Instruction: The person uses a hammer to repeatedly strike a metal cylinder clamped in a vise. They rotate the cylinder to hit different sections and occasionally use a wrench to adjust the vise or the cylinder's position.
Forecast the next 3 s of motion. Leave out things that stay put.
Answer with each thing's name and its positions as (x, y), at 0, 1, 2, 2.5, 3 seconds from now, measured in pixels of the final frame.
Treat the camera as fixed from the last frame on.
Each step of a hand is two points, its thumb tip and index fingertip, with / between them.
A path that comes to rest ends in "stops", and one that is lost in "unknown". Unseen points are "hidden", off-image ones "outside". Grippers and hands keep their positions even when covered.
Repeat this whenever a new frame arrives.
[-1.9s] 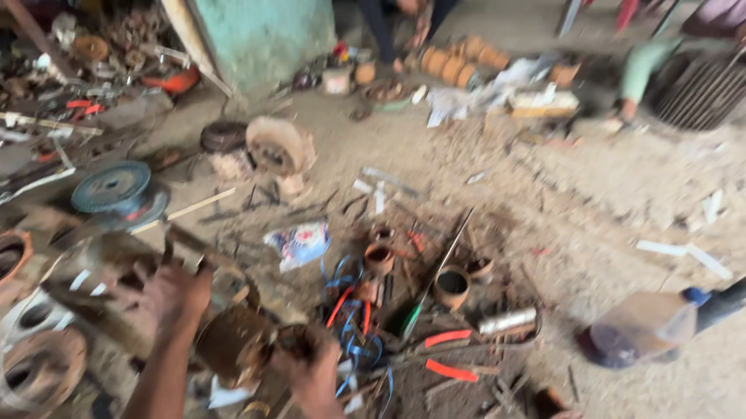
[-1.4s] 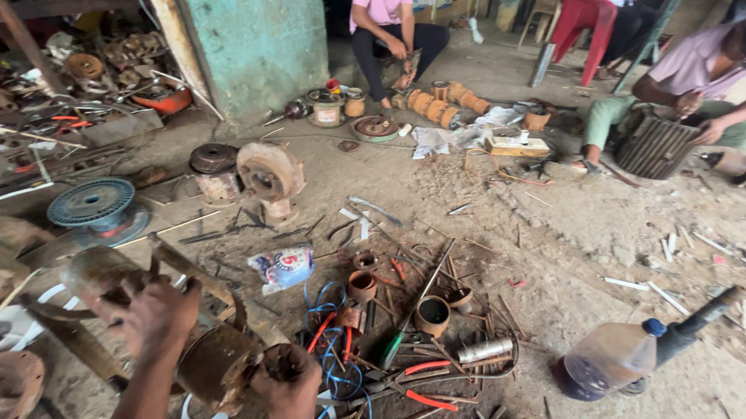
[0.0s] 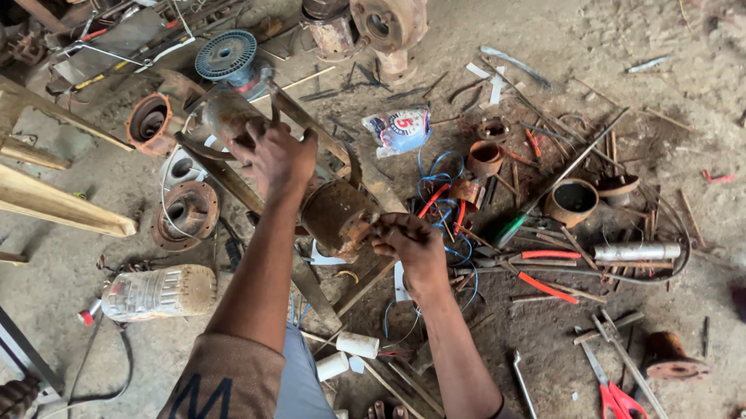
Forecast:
right hand: (386, 230)/(383, 220) (399, 233)/(402, 224) (381, 226)/(380, 219) (382, 226)/(389, 227) (381, 231)/(386, 224)

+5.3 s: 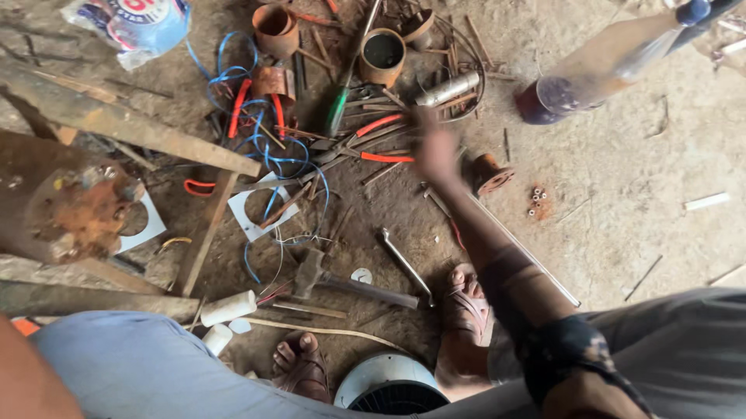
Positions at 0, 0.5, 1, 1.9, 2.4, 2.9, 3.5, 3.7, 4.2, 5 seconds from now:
rusty metal cylinder: hidden hidden (17, 178) outside outside outside outside outside outside outside
small metal nut: hidden (536, 205) (498, 138) (100, 242) (103, 242) (98, 243) (119, 236) (117, 237) (106, 238) (104, 240)
right hand: (427, 142)/(420, 103) (546, 226)/(550, 225) (503, 128)/(505, 134) (109, 251)/(112, 244) (113, 244)/(115, 232) (103, 249)/(110, 237) (117, 236)/(128, 223) (113, 236)/(132, 220) (107, 239)/(122, 239) (104, 241)/(120, 237)

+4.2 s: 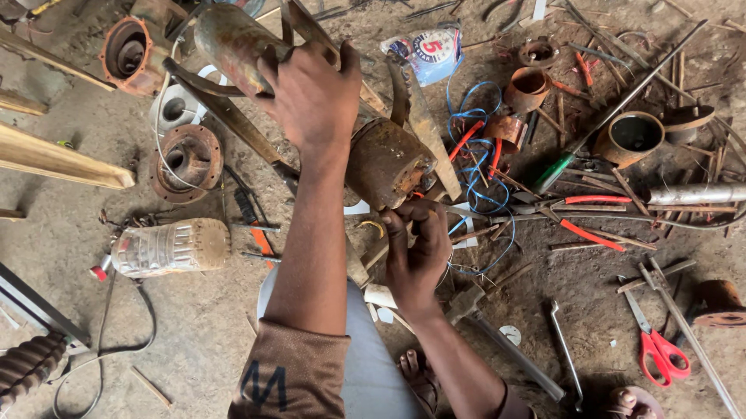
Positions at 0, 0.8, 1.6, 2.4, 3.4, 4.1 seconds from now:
long offset ring wrench: (565, 351) (565, 351) (565, 351) (565, 351) (565, 351) (574, 257)
right hand: (387, 212)/(397, 216) (386, 212)/(401, 214) (391, 221)/(396, 210) (386, 224)/(402, 211) (485, 234)/(492, 228) (558, 258)/(556, 267)

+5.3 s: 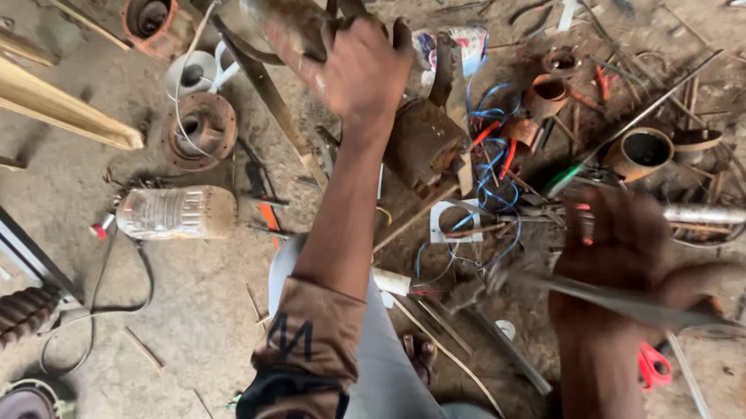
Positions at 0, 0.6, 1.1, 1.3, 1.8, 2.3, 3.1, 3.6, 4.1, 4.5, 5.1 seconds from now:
rusty metal cylinder: (367, 91) (357, 81) (376, 90) (382, 94) (361, 78) (356, 77) (361, 82) (361, 87) (360, 85) (362, 84) (358, 77)
metal cradle vise stand: (361, 145) (376, 139) (379, 145) (380, 147) (373, 140) (349, 148) (358, 146) (369, 166) (362, 150) (349, 153) (348, 155)
hammer: (499, 335) (499, 335) (499, 335) (499, 335) (499, 335) (499, 335) (499, 335) (499, 335) (499, 335) (469, 318) (436, 290)
long offset ring wrench: (606, 299) (519, 331) (421, 340) hidden hidden hidden hidden hidden hidden hidden hidden
silver combination wrench: hidden hidden hidden (457, 329) (472, 237) (401, 230) (435, 243) (477, 253) (477, 313) stops
right hand: (673, 259)/(608, 189) (528, 267)/(506, 279) (421, 337)/(410, 326) (385, 356)/(382, 348) (479, 249)/(463, 263) (439, 217)/(415, 245) (437, 233)/(389, 269) (432, 235)/(434, 231) (470, 327)/(498, 302) (477, 323)/(493, 312) (440, 296)/(442, 302)

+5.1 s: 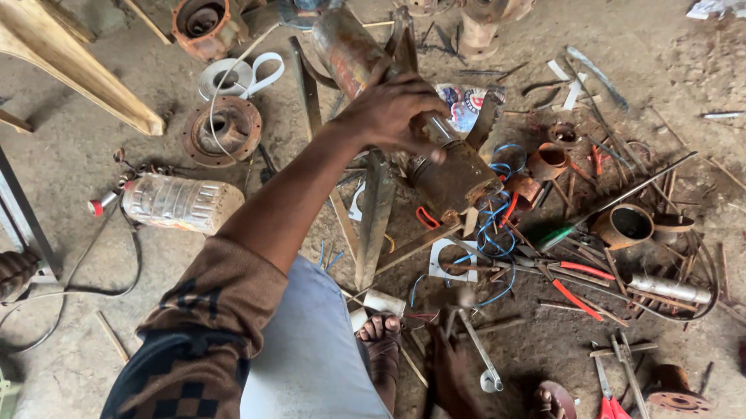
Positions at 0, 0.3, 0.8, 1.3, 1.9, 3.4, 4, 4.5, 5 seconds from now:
hammer: (449, 314) (465, 288) (470, 287) (459, 273) (462, 270) (520, 295) (489, 256) (482, 310) (510, 312)
left hand: (436, 164)/(440, 113) (460, 112)/(425, 109) (450, 109)/(425, 100) (452, 108)/(430, 108) (445, 105)/(425, 99) (448, 115)/(432, 116) (448, 115)/(438, 113) (449, 115)/(436, 111) (454, 112)/(440, 108)
right hand: (431, 329)/(433, 335) (439, 287)/(435, 292) (431, 264)/(435, 252) (430, 258)/(431, 257) (433, 263)/(432, 256) (464, 262)/(464, 267) (466, 256)/(461, 262) (434, 266)/(442, 261) (504, 307)/(522, 306)

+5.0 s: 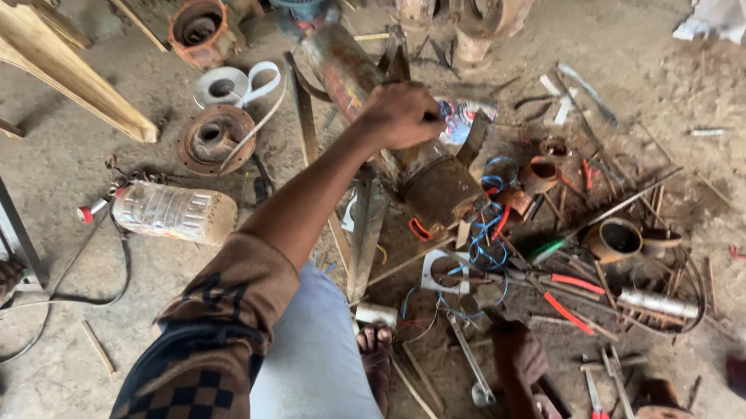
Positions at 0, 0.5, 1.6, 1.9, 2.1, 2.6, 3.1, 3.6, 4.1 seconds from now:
rusty metal cylinder: (394, 128) (394, 129) (408, 150) (414, 155) (414, 152) (403, 139) stops
hammer: (501, 326) hidden hidden (519, 356) stops
right hand: (496, 321)/(513, 319) (479, 227)/(485, 222) (478, 242)/(484, 243) (395, 342)/(397, 337) (387, 346)/(388, 340) (410, 326)/(415, 322) (446, 241)/(457, 242) (439, 243)/(445, 238) (442, 236)/(447, 238)

